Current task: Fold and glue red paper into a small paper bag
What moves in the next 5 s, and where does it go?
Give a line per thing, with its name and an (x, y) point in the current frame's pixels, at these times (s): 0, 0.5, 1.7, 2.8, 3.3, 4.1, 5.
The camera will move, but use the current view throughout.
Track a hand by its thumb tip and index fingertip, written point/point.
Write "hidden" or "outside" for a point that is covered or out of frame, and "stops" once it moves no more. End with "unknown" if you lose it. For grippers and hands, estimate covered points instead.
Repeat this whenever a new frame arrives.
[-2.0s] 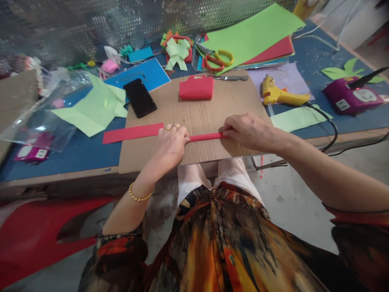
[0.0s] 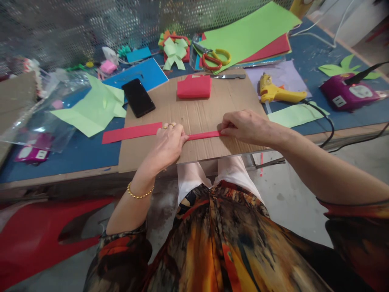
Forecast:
left hand: (183, 134)/(183, 140) (185, 135)/(185, 141) (186, 133)/(185, 140) (188, 133)/(185, 139) (188, 129)/(190, 130) (197, 143)/(207, 134) (197, 146)/(199, 132)
right hand: (223, 130)/(223, 133) (223, 130)/(226, 134) (222, 128)/(228, 133) (222, 125)/(224, 131) (222, 126)/(225, 128) (202, 161)/(209, 131) (208, 156)/(206, 131)

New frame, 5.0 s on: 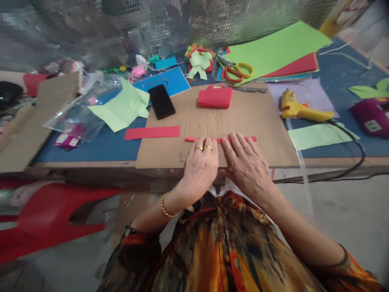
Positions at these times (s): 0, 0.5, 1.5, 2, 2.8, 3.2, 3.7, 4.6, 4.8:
narrow folded red paper strip: (220, 140) (219, 141) (223, 140) (221, 139) (234, 142) (217, 140) (223, 139) stops
left hand: (211, 152)/(215, 139) (193, 153)/(202, 140) (221, 173)/(210, 137) (212, 169)/(209, 135) (233, 174)/(230, 136) (204, 169)/(195, 135) (221, 171)/(209, 136) (215, 99)/(212, 95) (214, 100)/(210, 95)
right hand: (220, 164)/(222, 139) (216, 164)/(221, 140) (233, 162)/(248, 141) (217, 163)/(235, 137) (238, 160)/(243, 141) (237, 160)/(242, 142) (236, 159)/(243, 140) (228, 152)/(237, 146) (230, 150)/(238, 149)

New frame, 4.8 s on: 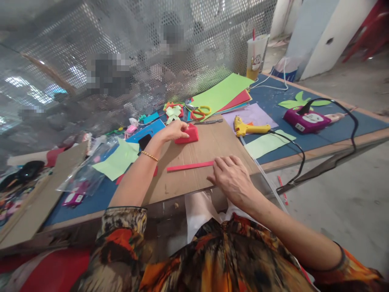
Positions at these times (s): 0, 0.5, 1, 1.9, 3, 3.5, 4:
small red paper bag: (188, 135) (189, 133) (192, 138) (215, 166) (207, 161) (186, 134) (183, 135)
left hand: (188, 137)/(183, 135) (190, 141)/(191, 142) (195, 149)/(198, 149) (205, 167)/(204, 163) (211, 157)/(209, 150) (189, 125)/(184, 124) (188, 128)/(184, 126)
right hand: (208, 173)/(216, 170) (209, 169)/(214, 166) (205, 155)/(209, 141) (221, 166)/(222, 154) (250, 156)/(247, 154) (249, 135)/(246, 139) (230, 135)/(229, 139)

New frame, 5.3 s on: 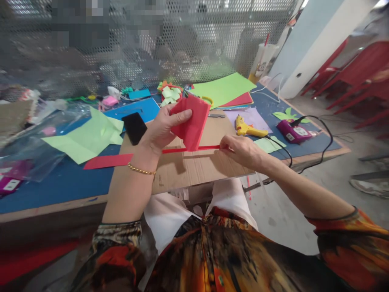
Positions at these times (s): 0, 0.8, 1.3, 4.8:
narrow folded red paper strip: (199, 148) (183, 159) hidden (210, 149)
small red paper bag: (191, 122) (211, 143) (214, 142) hidden
yellow hot glue gun: (247, 129) (247, 129) (247, 129) (256, 120)
left hand: (196, 110)/(194, 108) (222, 135)/(216, 135) (219, 138)/(217, 139) unknown
right hand: (221, 146)/(221, 150) (255, 125)/(246, 125) (260, 109)/(255, 113) (254, 118)/(260, 134)

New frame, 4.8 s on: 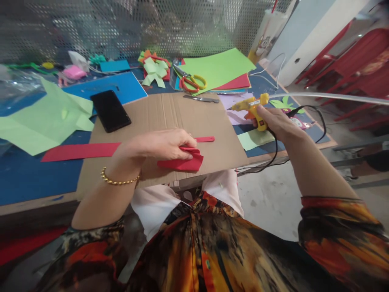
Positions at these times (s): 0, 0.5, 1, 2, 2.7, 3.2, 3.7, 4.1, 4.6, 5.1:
narrow folded red paper strip: (201, 140) (201, 140) (206, 141) (303, 75) (293, 76) (290, 73) (292, 89) (295, 92) (296, 99) (298, 94)
small red paper bag: hidden hidden (180, 153) (195, 130) (196, 134) (196, 137) (195, 139) stops
yellow hot glue gun: (253, 109) (262, 105) stops
right hand: (250, 105)/(255, 124) (217, 129)/(216, 131) (197, 141)/(197, 142) (236, 91)/(237, 104) (227, 103)/(228, 112) (225, 104)/(225, 115) (229, 114)/(231, 123) (230, 115)/(231, 123) (232, 118)/(232, 127) (234, 121)/(237, 130)

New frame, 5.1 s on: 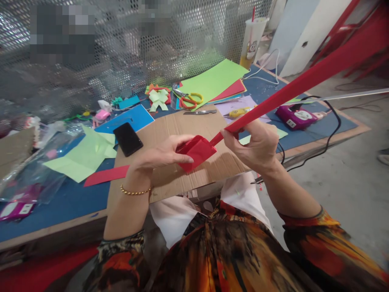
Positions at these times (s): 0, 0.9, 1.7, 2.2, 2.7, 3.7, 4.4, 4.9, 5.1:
narrow folded red paper strip: (281, 96) (280, 94) (280, 95) (268, 98) (248, 96) (251, 102) (251, 107) (244, 111) (250, 108)
left hand: (199, 162)/(203, 149) (200, 160)/(205, 145) (198, 158)/(204, 145) (198, 158)/(206, 147) (201, 159)/(204, 148) (201, 154)/(203, 143) (196, 143)/(202, 124) (194, 146)/(204, 139) (193, 147)/(202, 141)
right hand: (224, 131)/(229, 139) (223, 133)/(225, 139) (225, 134)/(228, 141) (225, 137)/(228, 142) (217, 136)/(222, 140) (215, 139)/(216, 140) (213, 142)/(208, 139) (209, 149)/(206, 148) (210, 146)/(207, 146)

